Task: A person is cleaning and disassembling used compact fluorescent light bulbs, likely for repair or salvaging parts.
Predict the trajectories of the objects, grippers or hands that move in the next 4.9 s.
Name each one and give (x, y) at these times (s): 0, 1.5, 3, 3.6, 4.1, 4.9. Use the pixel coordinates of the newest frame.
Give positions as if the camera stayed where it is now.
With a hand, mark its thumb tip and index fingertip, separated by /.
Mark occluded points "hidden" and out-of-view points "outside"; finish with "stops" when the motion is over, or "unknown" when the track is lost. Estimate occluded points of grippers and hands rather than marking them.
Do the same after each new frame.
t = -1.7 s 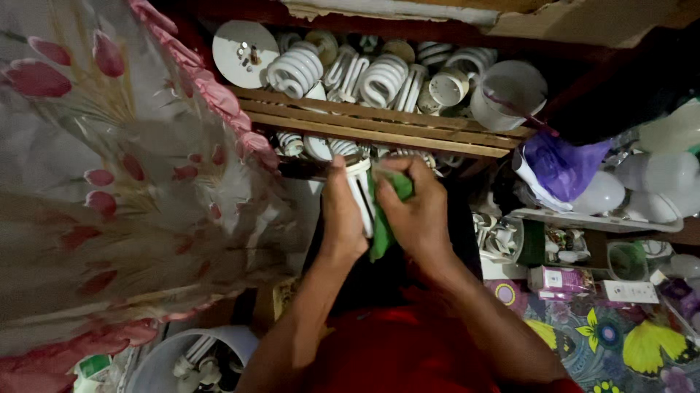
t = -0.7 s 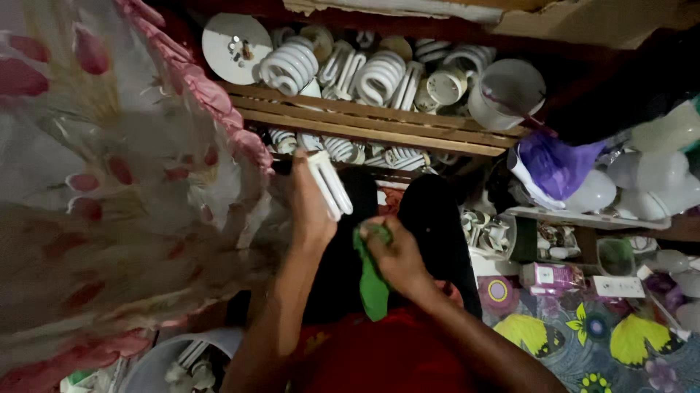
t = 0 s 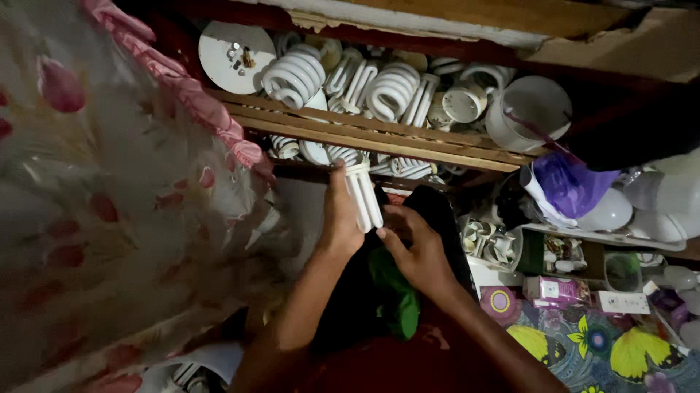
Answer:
white U-tube fluorescent bulb: (363, 196) (336, 194) (340, 83) stops
green cloth: (395, 293) (349, 305) (371, 288) stops
left hand: (343, 164)/(363, 175) (304, 161)/(334, 170) (347, 78)/(333, 76) (328, 91)/(329, 78) (323, 98)/(327, 86) (345, 111)/(347, 99)
right hand: (375, 232)/(384, 210) (367, 312)/(357, 273) (343, 113)/(348, 95) (342, 108)/(344, 87) (340, 120)/(341, 102) (388, 104)/(405, 80)

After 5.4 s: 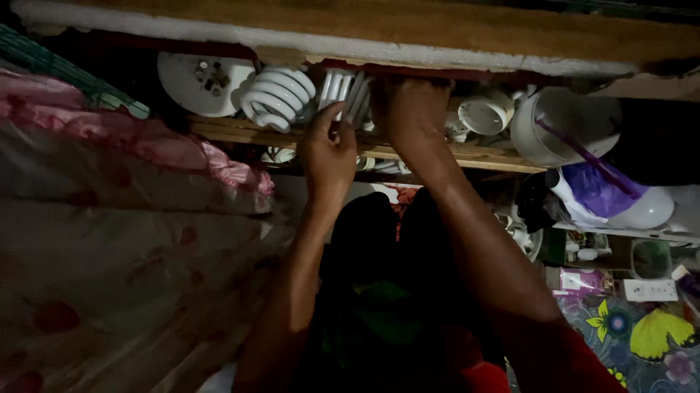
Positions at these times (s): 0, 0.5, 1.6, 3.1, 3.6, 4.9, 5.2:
white U-tube fluorescent bulb: (360, 99) (362, 93) (389, 106) (515, 220) (522, 201) (508, 173) (498, 166)
purple toothbrush: (587, 156) (587, 156) (587, 156) (587, 156) (587, 156) (619, 157) (622, 191)
left hand: (343, 120)/(343, 102) (332, 117)/(332, 100) (377, 143)/(344, 101) (490, 232)/(474, 163) (500, 168)/(521, 157) (508, 133)/(513, 142) (486, 131)/(504, 141)
right hand: (365, 92)/(381, 77) (380, 83)/(390, 75) (427, 92)/(424, 101) (541, 249)/(575, 218) (579, 255)/(668, 226) (623, 192)/(618, 173) (631, 233)/(615, 209)

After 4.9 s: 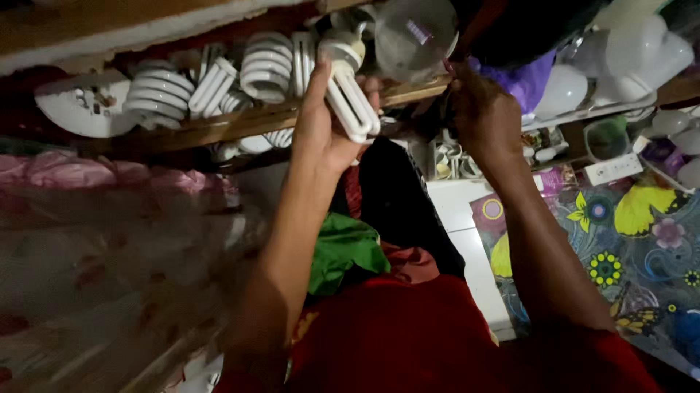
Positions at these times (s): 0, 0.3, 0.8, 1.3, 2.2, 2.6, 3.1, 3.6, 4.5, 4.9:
white U-tube fluorescent bulb: (351, 103) (348, 99) (345, 96) (326, 102) (286, 110) (296, 113) (286, 118) (287, 121) (292, 130) (319, 143)
purple toothbrush: (437, 55) (438, 85) (415, 148) (382, 151) (356, 160) (351, 160) (339, 159) (339, 165) (338, 172) (332, 125)
left hand: (326, 67)/(350, 73) (319, 71)/(346, 75) (310, 67)/(342, 68) (287, 69)/(308, 62) (237, 73)/(280, 82) (257, 78)/(291, 86) (244, 82)/(283, 86) (249, 79)/(274, 84) (257, 75)/(291, 88) (285, 84)/(325, 113)
right hand: (455, 85)/(450, 69) (457, 120)/(450, 103) (441, 169)/(435, 151) (409, 178)/(401, 154) (378, 194)/(370, 177) (379, 189)/(372, 166) (369, 179)/(359, 155) (360, 190)/(354, 166) (365, 183)/(356, 168) (350, 139)/(344, 116)

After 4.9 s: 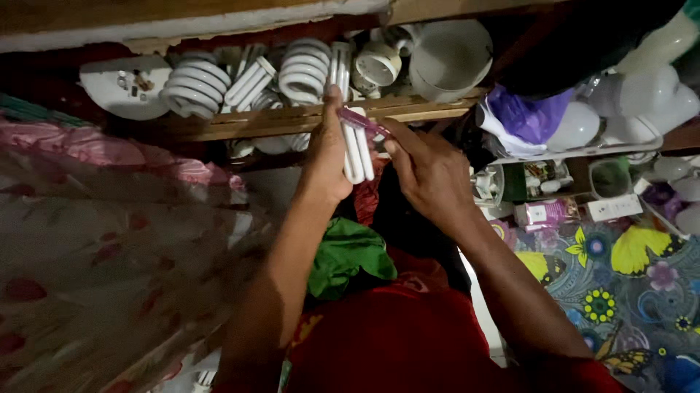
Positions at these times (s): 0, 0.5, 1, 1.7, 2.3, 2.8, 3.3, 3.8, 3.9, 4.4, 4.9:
white U-tube fluorescent bulb: (355, 145) (350, 147) (354, 144) (345, 142) (335, 143) (344, 150) (348, 153) (353, 157) (347, 158) (341, 158) (339, 171)
purple toothbrush: (375, 129) (375, 177) (374, 142) (371, 176) (370, 175) (362, 163) (368, 153) (372, 140) (379, 151) (370, 164) (356, 183)
left hand: (334, 86)/(364, 117) (327, 89)/(357, 119) (334, 92)/(360, 123) (320, 91)/(356, 119) (298, 104)/(322, 115) (305, 113)/(330, 122) (305, 130)/(314, 124) (330, 157)/(333, 156) (322, 159)/(325, 156) (323, 170)/(327, 161) (331, 186)/(319, 164)
right hand: (390, 144)/(386, 122) (382, 175)/(379, 171) (384, 161)/(380, 157) (374, 178)/(378, 172) (375, 186)/(373, 160) (375, 184)/(372, 158) (358, 171)/(367, 147) (369, 171)/(372, 146) (393, 168)/(390, 155) (378, 180)/(380, 169) (368, 186)/(375, 193)

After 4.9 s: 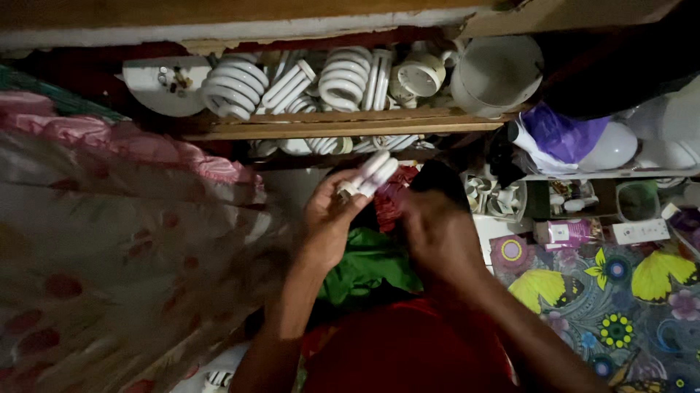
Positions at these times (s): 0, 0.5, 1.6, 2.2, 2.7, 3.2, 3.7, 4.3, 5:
white U-tube fluorescent bulb: (370, 177) (370, 169) (386, 160) (387, 168) (387, 167) (388, 165) (388, 174) (392, 170) (394, 170)
purple toothbrush: (389, 192) (379, 192) (410, 174) (399, 189) (396, 189) (401, 181) (431, 159) (430, 153) (401, 190)
left hand: (361, 192)/(349, 168) (363, 187)/(351, 163) (382, 184)/(369, 156) (383, 191)/(371, 161) (387, 191)/(372, 159) (388, 192)/(374, 158) (384, 198)/(373, 165) (391, 192)/(371, 161) (395, 199)/(375, 167)
right hand: (402, 196)/(407, 202) (396, 199)/(401, 206) (419, 192)/(418, 185) (411, 193)/(410, 191) (406, 191)/(415, 194) (412, 188)/(411, 188) (432, 174)/(434, 166) (440, 171)/(425, 162) (410, 197)/(411, 198)

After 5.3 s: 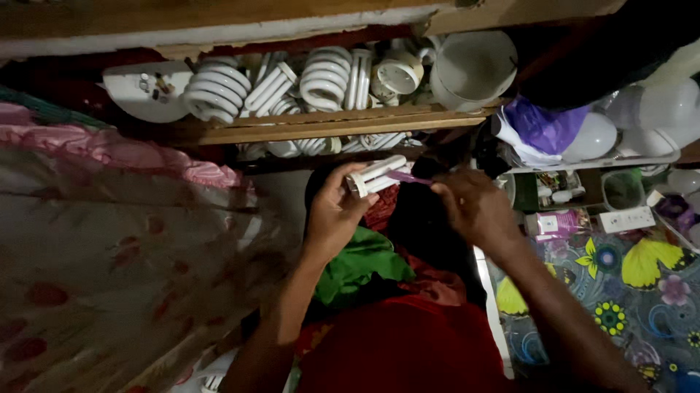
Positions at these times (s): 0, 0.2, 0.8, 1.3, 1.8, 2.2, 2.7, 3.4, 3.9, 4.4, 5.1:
white U-tube fluorescent bulb: (378, 176) (381, 180) (385, 179) (384, 181) (377, 182) (373, 168) (359, 182) (367, 191) (377, 194) (385, 189) (377, 189)
purple toothbrush: (417, 180) (408, 182) (406, 181) (415, 174) (414, 172) (415, 175) (434, 198) (437, 208) (429, 209) (418, 202) (414, 202)
left hand: (377, 200)/(359, 169) (377, 201)/(362, 169) (383, 209)/(372, 177) (388, 206)/(372, 176) (378, 207)/(366, 176) (368, 184)/(356, 164) (338, 167)/(353, 156) (344, 174)/(352, 168) (358, 182)/(362, 175) (364, 170)/(374, 169) (358, 163)/(367, 172)
right hand: (434, 187)/(435, 181) (431, 178)/(431, 174) (427, 185)/(424, 179) (433, 175)/(436, 173) (428, 186)/(431, 183) (418, 194)/(417, 189) (450, 206)/(458, 195) (459, 212)/(464, 219) (439, 213)/(453, 223) (424, 201)/(426, 196) (423, 208)/(427, 204)

